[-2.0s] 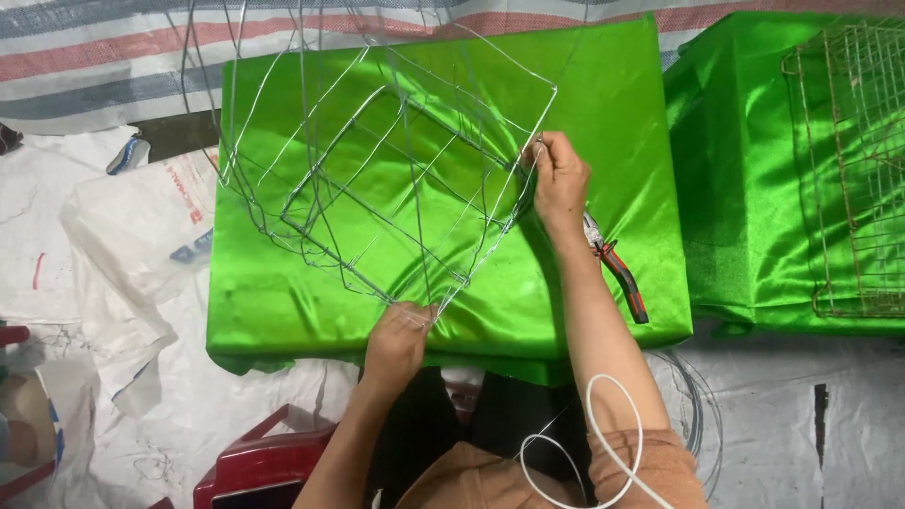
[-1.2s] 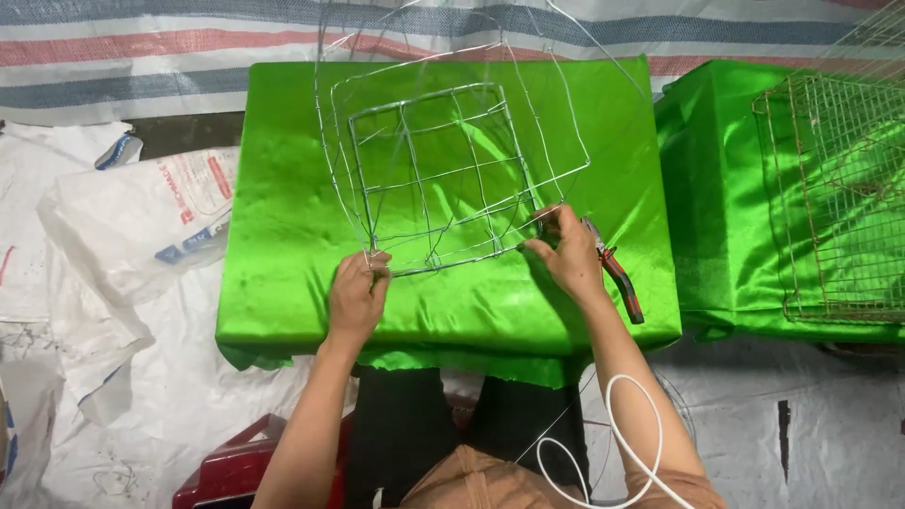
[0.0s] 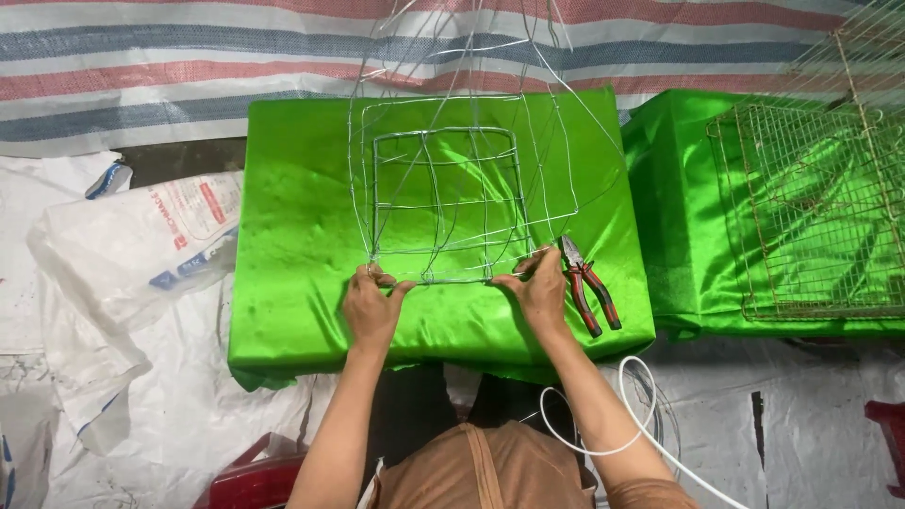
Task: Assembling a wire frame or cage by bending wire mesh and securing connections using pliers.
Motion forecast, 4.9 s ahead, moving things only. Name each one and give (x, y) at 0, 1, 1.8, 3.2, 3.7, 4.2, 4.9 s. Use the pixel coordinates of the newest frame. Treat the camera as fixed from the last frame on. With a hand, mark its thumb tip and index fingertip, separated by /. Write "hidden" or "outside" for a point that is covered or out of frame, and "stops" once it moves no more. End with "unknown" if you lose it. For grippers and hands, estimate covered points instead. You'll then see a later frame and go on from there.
silver wire cage frame: (452, 167) (443, 166) (444, 164) (454, 151) (453, 141) (446, 143) (454, 150)
left hand: (415, 285)/(382, 277) (379, 289)/(378, 271) (389, 268)/(307, 224) (377, 246)/(354, 195) (295, 150)/(278, 98) (375, 71)/(380, 46) (387, 78)/(394, 73)
right hand: (494, 281)/(533, 254) (522, 277)/(523, 262) (523, 277)/(522, 266) (543, 222)/(557, 182) (618, 152)/(620, 122) (537, 40)/(535, 33) (536, 48)/(535, 52)

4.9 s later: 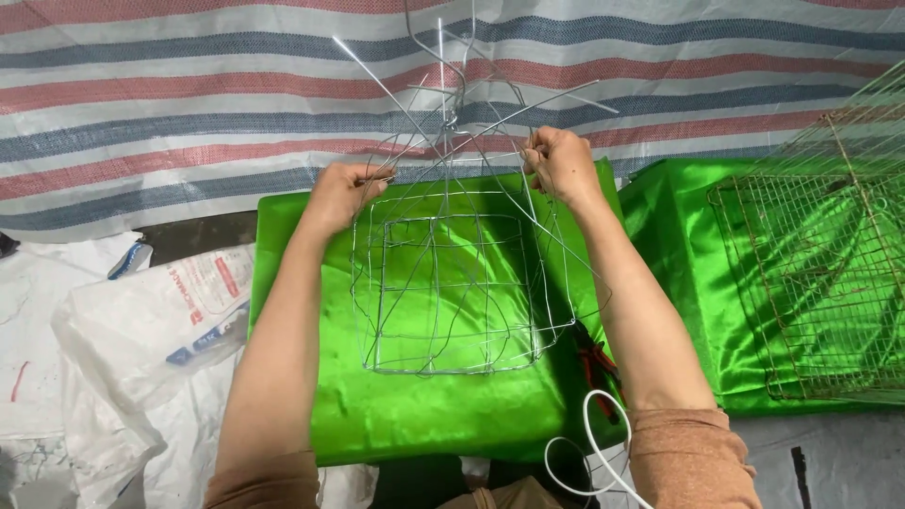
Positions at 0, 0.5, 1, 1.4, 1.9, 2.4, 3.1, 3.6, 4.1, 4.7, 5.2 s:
silver wire cage frame: (452, 247) (446, 244) (429, 232) (365, 223) (383, 257) (379, 267) (382, 259) (387, 248) stops
red and black pliers: (594, 365) (594, 365) (594, 365) (594, 365) (594, 365) (594, 365) (594, 365) (594, 365) (594, 365) (593, 359) (592, 385)
left hand: (383, 190)/(389, 183) (383, 192)/(390, 181) (327, 194)/(338, 176) (304, 303)/(262, 272) (354, 367)/(335, 326) (325, 369)/(316, 348) (392, 364)/(375, 349) (398, 364)/(406, 356) (405, 362)/(401, 356) stops
right hand: (526, 152)/(525, 155) (499, 151)/(503, 149) (565, 140)/(572, 120) (557, 316)/(558, 271) (521, 344)/(524, 308) (444, 383)/(434, 374) (432, 382)/(441, 338) (420, 396)/(417, 353) (529, 357)/(525, 341) (585, 379)/(604, 379) (591, 411)/(585, 404)

